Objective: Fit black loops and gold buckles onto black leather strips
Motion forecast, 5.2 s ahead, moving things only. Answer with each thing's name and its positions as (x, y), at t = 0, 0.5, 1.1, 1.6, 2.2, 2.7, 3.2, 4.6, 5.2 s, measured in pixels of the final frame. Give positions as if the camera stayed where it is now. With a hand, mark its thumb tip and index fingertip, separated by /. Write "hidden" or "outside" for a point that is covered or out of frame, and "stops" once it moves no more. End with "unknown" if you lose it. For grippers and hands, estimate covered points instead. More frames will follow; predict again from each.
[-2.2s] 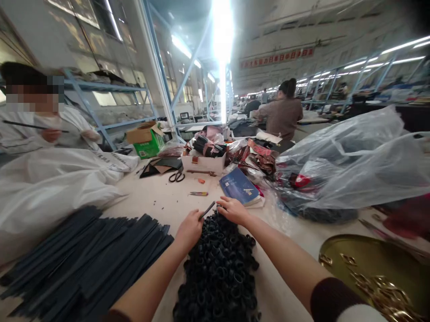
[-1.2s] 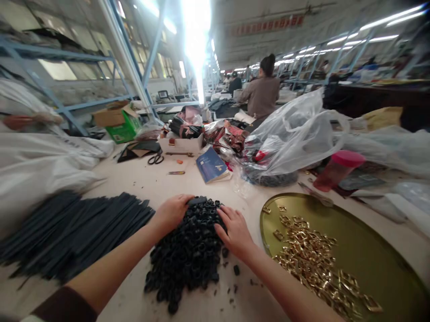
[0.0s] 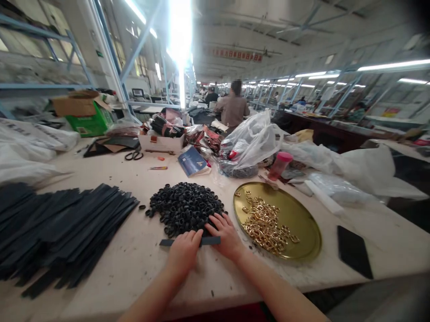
black leather strip: (191, 241) (147, 234) (156, 224) (158, 221) (165, 241) (176, 269) (201, 306) (199, 301) (209, 251)
round gold tray of buckles: (275, 220) (279, 223) (278, 224) (267, 218) (259, 219) (262, 226) stops
pile of black loops: (186, 207) (189, 215) (196, 216) (198, 216) (198, 220) (189, 216) stops
left hand: (194, 243)/(202, 233) (157, 226)/(161, 216) (169, 204)/(168, 199) (170, 204)/(169, 198) (179, 194)/(178, 191) (194, 238)/(198, 245) (214, 280)/(224, 287) (210, 272)/(216, 267) (210, 253)/(215, 261)
right hand: (211, 239)/(206, 227) (247, 233)/(243, 224) (244, 235)/(237, 228) (236, 239)/(229, 233) (228, 239)/(222, 232) (212, 249)/(209, 233) (222, 244)/(226, 254) (221, 232)/(220, 232) (221, 236)/(217, 230)

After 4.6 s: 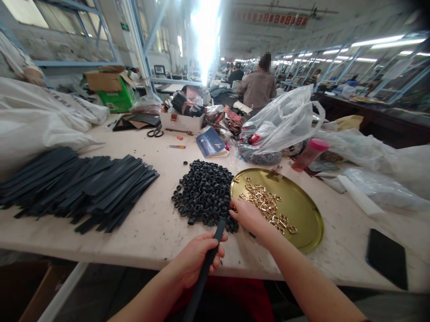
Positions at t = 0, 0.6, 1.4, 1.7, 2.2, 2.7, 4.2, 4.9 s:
black leather strip: (208, 262) (220, 224) (225, 233) (221, 232) (219, 225) (219, 230) (220, 240) (218, 245)
black loop: hidden (230, 210) (227, 232) hidden hidden hidden hidden hidden
gold buckle: hidden hidden hidden (247, 210) (232, 220) (229, 231) (229, 232) (223, 240)
left hand: (220, 242)/(225, 239) (221, 226)/(225, 234) (223, 235)/(226, 236) (223, 231)/(225, 243) (232, 220)/(228, 226) (227, 229)/(226, 239) (221, 240)/(223, 252) (227, 245)/(224, 252)
right hand: (232, 211)/(232, 210) (233, 213)/(230, 208) (231, 235)/(232, 219) (250, 210)/(250, 211) (234, 218)/(237, 225) (228, 233)/(232, 239) (234, 233)/(233, 231) (227, 242)/(228, 242)

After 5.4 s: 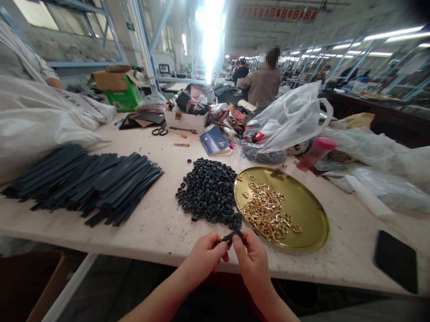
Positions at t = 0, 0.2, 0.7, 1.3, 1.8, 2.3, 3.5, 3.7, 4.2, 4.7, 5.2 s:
black leather strip: (222, 243) (222, 243) (221, 247) (219, 241) (222, 237) (222, 238) (217, 245) (219, 245) (220, 252) (209, 247) (208, 245)
gold buckle: (224, 240) (223, 240) (225, 242) hidden hidden (229, 233) (236, 239) (243, 241) (238, 249) (235, 243) (235, 242)
black loop: hidden hidden hidden (239, 224) (233, 230) (230, 236) (228, 244) (229, 244) (227, 244) (226, 244) (229, 242)
left hand: (230, 241)/(226, 251) (229, 245)/(227, 254) (230, 247)/(225, 258) (222, 243)/(222, 250) (231, 236)/(230, 245) (228, 237)/(229, 242) (227, 249)/(229, 248) (229, 254)/(231, 248) (227, 252)/(230, 242) (139, 184)/(137, 184) (175, 215)/(179, 213)
right hand: (234, 235)/(234, 243) (236, 233)/(234, 244) (230, 246)/(231, 246) (241, 228)/(239, 223) (238, 232)/(237, 232) (234, 234)/(231, 235) (231, 239)/(237, 246) (231, 242)/(233, 239) (230, 244)/(224, 241) (230, 241)/(233, 230) (240, 230)/(230, 234)

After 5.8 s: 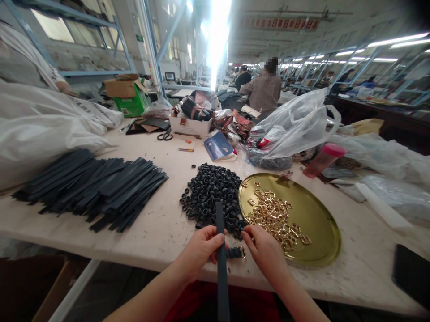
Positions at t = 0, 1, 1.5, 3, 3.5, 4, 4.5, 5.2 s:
black leather strip: (222, 259) (220, 246) (195, 226) (211, 278) (231, 251) (231, 236) (226, 256) (231, 240)
black loop: hidden (246, 229) (239, 227) (234, 244) (228, 254) hidden hidden hidden
gold buckle: hidden hidden hidden hidden hidden (262, 225) (242, 235) (242, 243)
left hand: (226, 236)/(227, 236) (219, 233)/(219, 228) (200, 222)/(194, 220) (232, 252)/(230, 249) (230, 255)/(230, 237) (235, 241)/(233, 245) (249, 237)/(244, 243) (239, 243)/(237, 252)
right hand: (241, 235)/(242, 241) (248, 231)/(247, 232) (242, 231)/(242, 230) (238, 244)/(236, 235) (235, 253)/(234, 243) (264, 224)/(263, 228) (246, 240)/(244, 247) (245, 248)/(242, 238)

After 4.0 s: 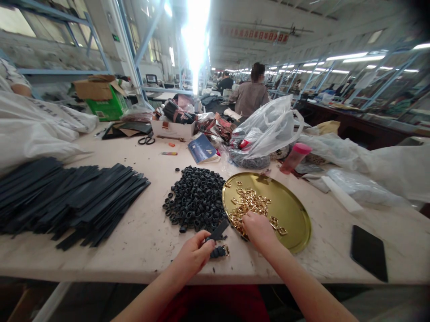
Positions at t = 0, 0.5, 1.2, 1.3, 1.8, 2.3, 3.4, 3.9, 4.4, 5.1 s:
black leather strip: (212, 236) (207, 256) (212, 240) (211, 238) (210, 247) (209, 253) (206, 237) (208, 237) (210, 244) (207, 243)
gold buckle: (243, 223) (223, 235) (222, 242) (226, 237) (215, 241) (214, 247) hidden hidden (219, 238) (217, 241)
black loop: hidden hidden hidden hidden hidden hidden (221, 216) (219, 229) (219, 240) (219, 239)
left hand: (215, 241)/(214, 245) (228, 235)/(224, 241) (219, 242)/(218, 251) (216, 241)/(215, 255) (219, 247)/(218, 256) (215, 254)/(214, 263) (210, 238)/(211, 248) (212, 236)/(210, 250) (216, 247)/(216, 260) (212, 247)/(214, 239)
right hand: (245, 221)/(245, 226) (226, 239)/(225, 246) (225, 246)/(222, 238) (230, 237)/(228, 233) (221, 241)/(220, 248) (222, 244)/(221, 252) (224, 219)/(222, 216) (221, 236)/(220, 229) (224, 237)/(219, 234) (222, 237)/(219, 233)

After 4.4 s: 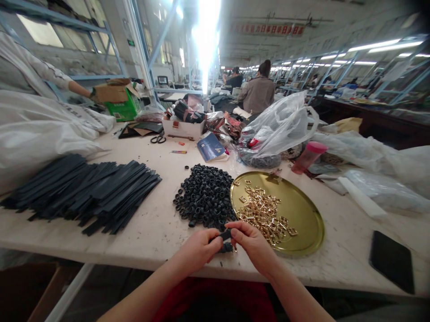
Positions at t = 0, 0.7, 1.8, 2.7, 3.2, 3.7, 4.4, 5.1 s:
black leather strip: (218, 238) (215, 236) (215, 242) (217, 250) (209, 245) (209, 245) (202, 248) (202, 248)
black leather strip: hidden hidden hidden hidden hidden (145, 185) (213, 242) (216, 224)
gold buckle: (226, 233) (224, 235) (235, 238) (235, 247) (235, 246) stops
black loop: (227, 234) (227, 234) (224, 243) (224, 247) (228, 246) (229, 245) stops
left hand: (224, 240)/(224, 253) (220, 240)/(222, 233) (223, 246)/(224, 245) (224, 253)/(222, 264) (141, 190)/(140, 191) (147, 188)/(143, 190) (215, 222)/(217, 222) (216, 228)/(218, 233)
right hand: (232, 231)/(227, 229) (229, 231)/(227, 228) (226, 241)/(228, 237) (229, 247)/(226, 249) (230, 238)/(229, 237) (237, 235)/(235, 235) (218, 237)/(221, 249) (233, 214)/(230, 217)

